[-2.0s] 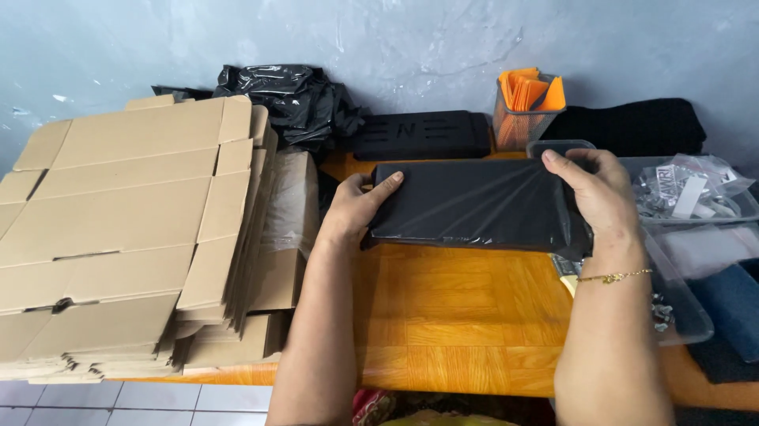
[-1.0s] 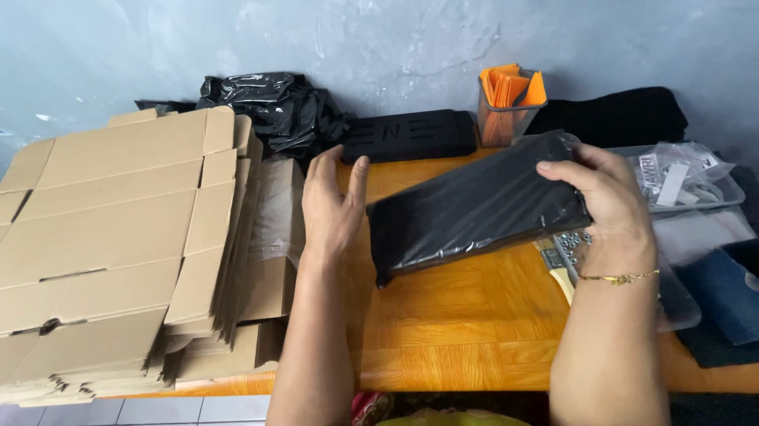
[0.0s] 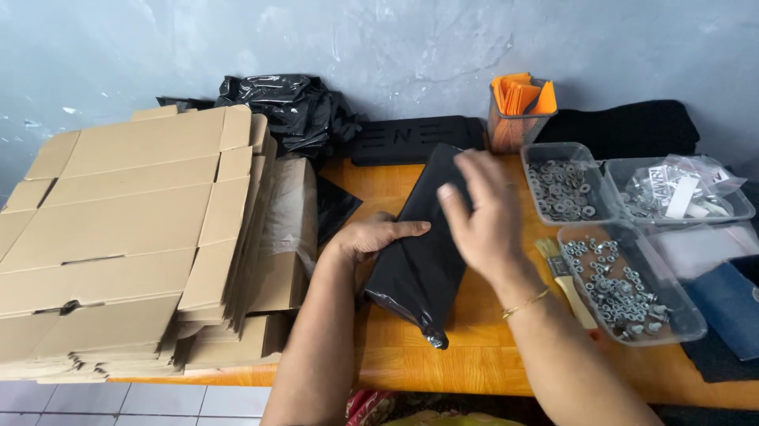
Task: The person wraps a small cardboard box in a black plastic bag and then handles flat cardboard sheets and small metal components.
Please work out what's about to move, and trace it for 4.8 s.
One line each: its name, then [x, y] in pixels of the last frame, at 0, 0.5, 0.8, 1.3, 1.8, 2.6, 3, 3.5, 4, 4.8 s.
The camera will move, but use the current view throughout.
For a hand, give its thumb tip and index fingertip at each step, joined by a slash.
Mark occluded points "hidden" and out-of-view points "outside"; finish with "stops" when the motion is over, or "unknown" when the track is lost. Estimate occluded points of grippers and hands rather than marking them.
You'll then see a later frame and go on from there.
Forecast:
box wrapped in black plastic: [427, 243] [426, 248] [436, 223] [435, 197] [434, 192] [429, 192] [429, 194] [415, 191] [348, 165] [323, 158]
left hand: [438, 234]/[422, 246] [434, 242]/[415, 252] [434, 218]/[427, 223] [431, 194]/[429, 204] [398, 178]/[412, 193] [372, 169]/[372, 179] [383, 167]/[394, 193] [403, 172]/[403, 183] [331, 152]/[332, 171] [299, 158]/[303, 161]
right hand: [445, 185]/[456, 155] [449, 190]/[485, 172] [478, 149]/[502, 147] [441, 184]/[452, 166] [441, 180]/[441, 170] [442, 186]/[444, 176] [439, 186]/[441, 176] [432, 182]/[429, 174] [440, 181]/[458, 167] [432, 192]/[371, 242]

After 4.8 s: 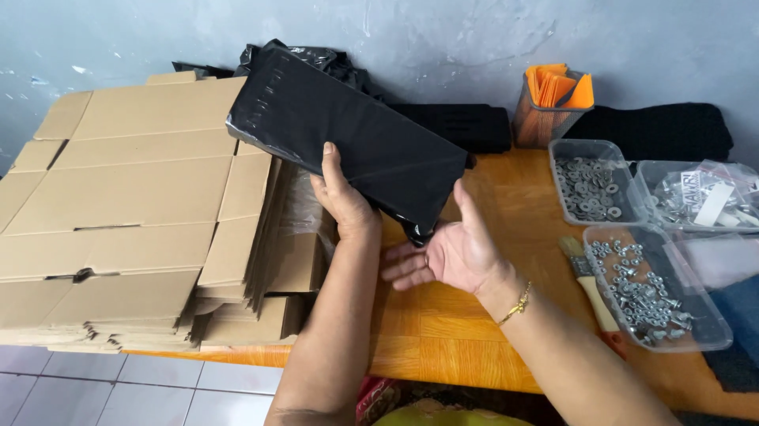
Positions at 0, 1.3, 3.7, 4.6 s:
box wrapped in black plastic: [350, 140] [449, 202] outside outside
left hand: [326, 138]/[327, 141] [440, 176]/[441, 182] outside outside
right hand: [462, 182]/[393, 230] [506, 171]/[512, 143] outside outside

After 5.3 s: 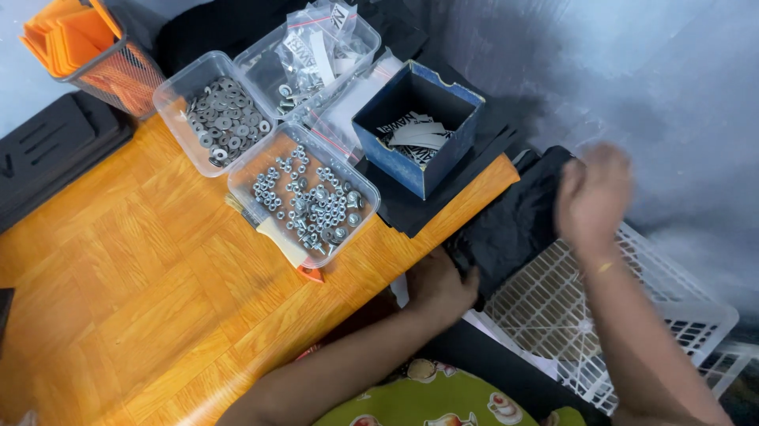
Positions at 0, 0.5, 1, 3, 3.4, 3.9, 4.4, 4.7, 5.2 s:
box wrapped in black plastic: [512, 228] [521, 224] [531, 218] hidden hidden hidden hidden hidden hidden
left hand: [476, 263]/[441, 244] [489, 300]/[469, 243] [504, 314]/[498, 267] outside/[104, 418] outside outside/[12, 406] [8, 326]/[6, 307] [14, 251]/[12, 260] [13, 272]/outside
right hand: [564, 167]/[573, 153] [534, 202]/[544, 168] [500, 225]/[502, 193] [306, 311]/[319, 313] [330, 263]/[342, 268] unknown

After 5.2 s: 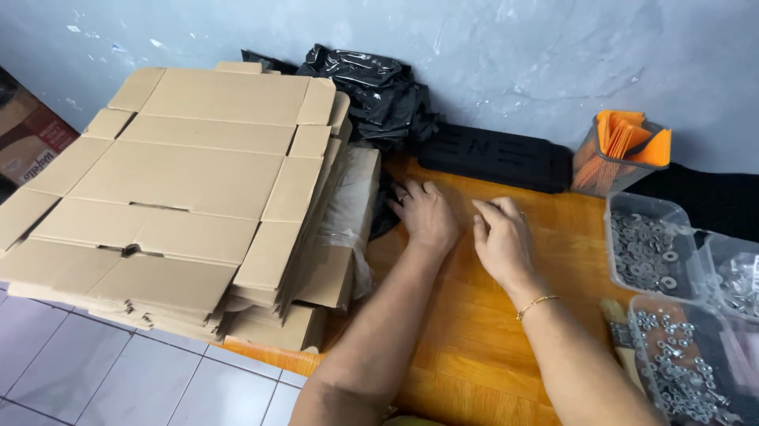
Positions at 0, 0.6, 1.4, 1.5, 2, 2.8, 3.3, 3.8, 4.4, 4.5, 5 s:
left hand: [437, 199]/[428, 193] [443, 202]/[422, 187] [468, 182]/[461, 186] [471, 179]/[463, 188] [490, 196]/[485, 175] [477, 193]/[485, 170] [471, 210]/[492, 162] [494, 216]/[503, 199] [494, 220]/[498, 207] [494, 220]/[498, 207] [491, 218]/[496, 200]
right hand: [477, 219]/[475, 201] [499, 211]/[498, 202] [493, 217]/[485, 210] [492, 214]/[496, 190] [553, 227]/[569, 249] outside [756, 274]/[751, 263] [754, 301]/[736, 288] [742, 285]/[730, 280] [736, 290]/[721, 288] [755, 280]/[734, 271]

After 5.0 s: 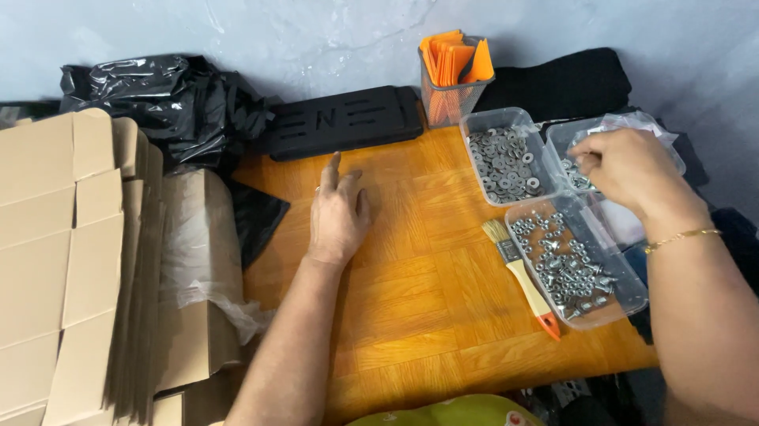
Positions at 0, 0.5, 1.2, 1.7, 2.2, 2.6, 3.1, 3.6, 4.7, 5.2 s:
flat die-cut cardboard sheet: [19, 252] [19, 252] [19, 252] [19, 252] [19, 252] [19, 252] [19, 252] outside outside outside
left hand: [361, 194]/[359, 174] [359, 194]/[356, 170] [359, 194]/[355, 172] [359, 194]/[356, 172] [308, 167]/[307, 162] [220, 239]/[147, 224] [124, 315]/[85, 310] [63, 341]/[88, 343] [14, 367]/[14, 368] [9, 366]/outside
right hand: [592, 161]/[577, 158] [694, 200]/[686, 196] [577, 184]/[574, 177] [583, 181]/[601, 190] [502, 203]/[494, 180] [326, 242]/[322, 220] [163, 242]/[158, 238] [142, 254]/[146, 258] [72, 280]/[101, 290] [28, 266]/[89, 278]

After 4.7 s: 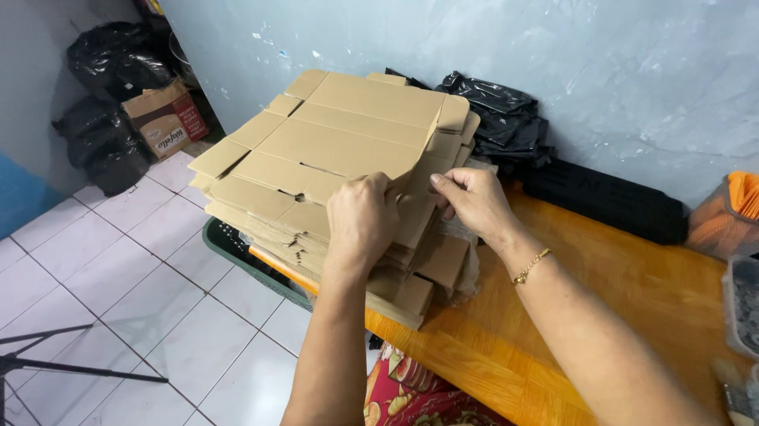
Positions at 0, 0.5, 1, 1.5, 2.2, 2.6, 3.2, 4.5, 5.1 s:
flat die-cut cardboard sheet: [336, 140] [342, 137] [345, 123] [389, 102] [466, 147] [523, 179] [565, 223] [594, 283] [607, 266]
left hand: [386, 200]/[384, 201] [399, 197]/[393, 192] [386, 220]/[362, 158] [431, 243]/[403, 173] [402, 203]/[372, 185] [419, 207]/[377, 184] [452, 207]/[451, 192] [481, 301]/[488, 281] [473, 305]/[486, 279]
right hand: [434, 177]/[433, 193] [426, 157]/[425, 183] [424, 152]/[428, 158] [473, 142]/[482, 127] [560, 206]/[566, 180] [634, 266]/[632, 232] [647, 310]/[652, 290] [708, 359]/[728, 311] [718, 357]/outside

